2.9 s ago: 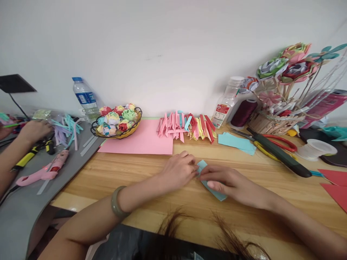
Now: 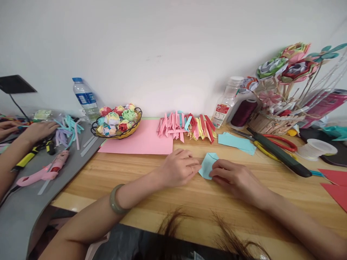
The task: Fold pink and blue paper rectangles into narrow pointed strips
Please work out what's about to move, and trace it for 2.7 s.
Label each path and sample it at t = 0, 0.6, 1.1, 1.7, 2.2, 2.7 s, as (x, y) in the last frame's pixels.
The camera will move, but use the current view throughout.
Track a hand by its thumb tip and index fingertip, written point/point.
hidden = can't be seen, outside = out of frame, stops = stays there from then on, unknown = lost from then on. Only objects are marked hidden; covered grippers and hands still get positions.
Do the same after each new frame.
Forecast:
light blue paper rectangle: (208, 166) (207, 163) (206, 163) (207, 162) (206, 179) (211, 182)
left hand: (200, 169)/(200, 168) (201, 175)/(197, 175) (201, 174)/(197, 175) (205, 177)/(201, 173) (195, 169)/(196, 166) (198, 173)/(202, 169)
right hand: (215, 175)/(211, 180) (210, 170)/(212, 176) (211, 170)/(212, 174) (211, 170)/(210, 174) (212, 184)/(200, 184) (210, 165)/(210, 166)

